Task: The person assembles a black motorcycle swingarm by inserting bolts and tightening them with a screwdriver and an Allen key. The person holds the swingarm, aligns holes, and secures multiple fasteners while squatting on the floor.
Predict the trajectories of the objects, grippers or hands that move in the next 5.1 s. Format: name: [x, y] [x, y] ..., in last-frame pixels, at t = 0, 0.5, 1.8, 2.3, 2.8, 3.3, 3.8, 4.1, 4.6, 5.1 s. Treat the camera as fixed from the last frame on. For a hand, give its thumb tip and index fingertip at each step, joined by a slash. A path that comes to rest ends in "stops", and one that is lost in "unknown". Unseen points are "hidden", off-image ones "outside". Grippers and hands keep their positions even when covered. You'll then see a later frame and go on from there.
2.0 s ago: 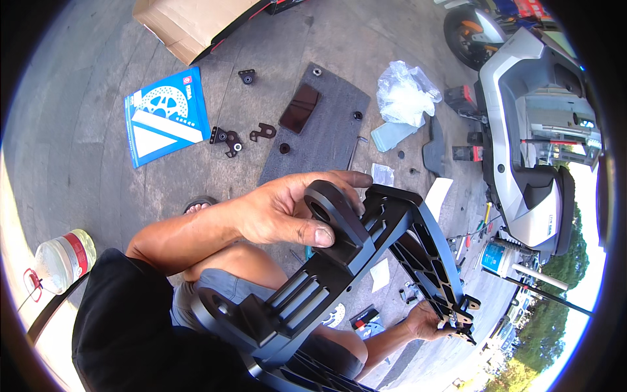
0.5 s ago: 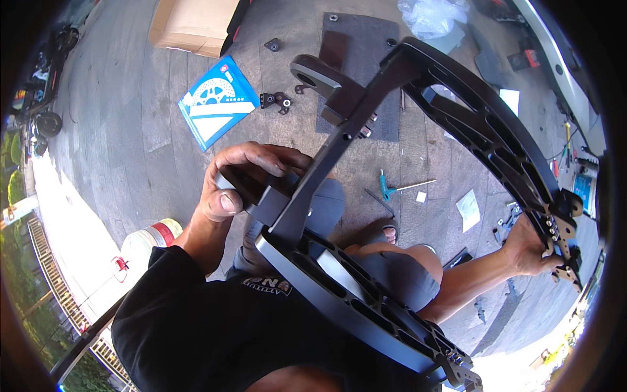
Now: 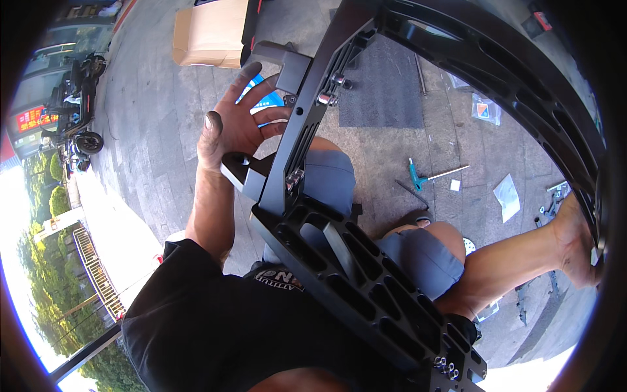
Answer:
black motorcycle swingarm: [315, 136] [301, 125] [319, 125] [355, 147] [384, 155] [392, 161] [369, 146] [339, 133] [352, 134] [373, 151]
left hand: [209, 121]/[259, 67] [265, 58]/[307, 47] [266, 39]/[299, 37] [246, 57]/[278, 47] [272, 32]/[300, 24] [293, 60]/[313, 32] [308, 58]/[318, 32] [313, 70]/[323, 47] [345, 76]/[382, 111] [370, 90]/[386, 129]

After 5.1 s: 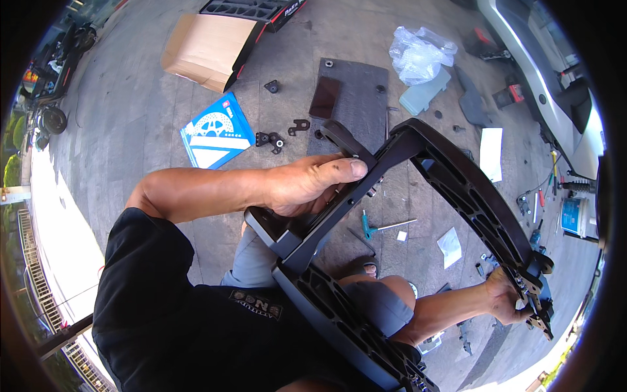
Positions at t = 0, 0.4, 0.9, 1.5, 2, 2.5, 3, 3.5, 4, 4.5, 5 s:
black motorcycle swingarm: [347, 204] [362, 210] [366, 211] [328, 101] [291, 171] [294, 186] [293, 181] [293, 181] [295, 179] [295, 179] [302, 186]
teal-handled Allen key: [371, 230] [371, 230] [371, 230] [371, 230] [371, 230] [371, 230] [371, 230] [371, 230] [370, 224] [359, 179] [345, 186]
left hand: [365, 159]/[363, 189] [390, 175]/[379, 187] [409, 179]/[387, 194] [355, 51]/[352, 86] [297, 154]/[295, 163] [304, 163]/[298, 170] [303, 162]/[296, 168] [306, 159]/[296, 166] [303, 161]/[297, 167] [303, 162]/[297, 169] [302, 172]/[297, 175]
right hand: [538, 306]/[541, 288] [527, 317]/[530, 305] [520, 317]/[525, 308] [576, 227]/[571, 173] [437, 191]/[418, 179] [420, 188]/[408, 186] [409, 189]/[401, 191] [382, 236]/[377, 229] [375, 229]/[366, 216] [344, 171]/[344, 173] [352, 186]/[343, 191]

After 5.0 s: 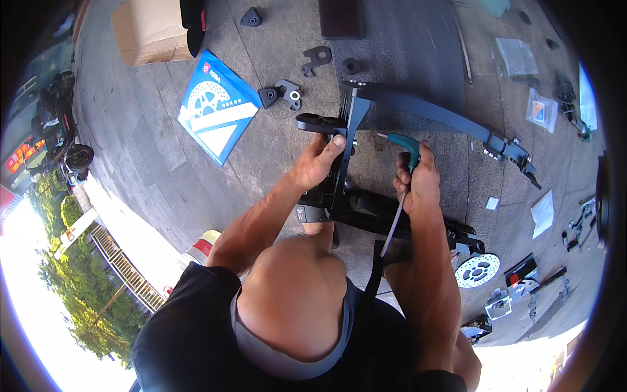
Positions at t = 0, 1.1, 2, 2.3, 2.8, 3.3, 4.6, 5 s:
teal-handled Allen key: [412, 155] [394, 155] [389, 160] [390, 155] [392, 154] [392, 157] [488, 186] [485, 180]
left hand: [340, 138]/[338, 130] [344, 153]/[339, 139] [343, 150]/[339, 144] [344, 149]/[340, 140] [337, 150]/[334, 137] [344, 151]/[338, 139] [346, 149]/[343, 133] [319, 134]/[339, 129]
right hand: [423, 142]/[411, 148] [385, 149]/[390, 150] [386, 184]/[387, 142] [368, 168]/[368, 142] [372, 154]/[371, 143] [371, 160]/[373, 144] [481, 182]/[503, 163] [479, 179]/[501, 157]

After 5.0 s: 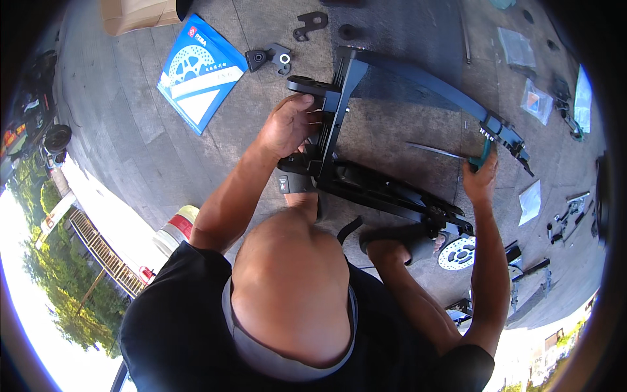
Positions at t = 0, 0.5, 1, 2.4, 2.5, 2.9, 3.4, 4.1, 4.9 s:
black motorcycle swingarm: [334, 122] [330, 121] [326, 118] [321, 123] [320, 122] [320, 121] [323, 120] stops
teal-handled Allen key: [476, 161] [476, 159] [476, 161] [370, 174] [363, 174] [361, 174] [358, 173] [363, 177] [365, 165]
left hand: [308, 98]/[330, 96] [322, 106]/[327, 100] [322, 107]/[324, 101] [310, 175]/[306, 144] [311, 176]/[308, 146] [312, 175]/[308, 144] [313, 175]/[310, 140] [316, 174]/[314, 138] [315, 173]/[313, 136]
right hand: [469, 160]/[492, 141] [469, 160]/[491, 141] [488, 151]/[481, 147] [368, 158]/[364, 162] [357, 159]/[353, 165] [354, 154]/[350, 165] [356, 161]/[357, 151] [371, 186]/[352, 154] [361, 173]/[349, 156]

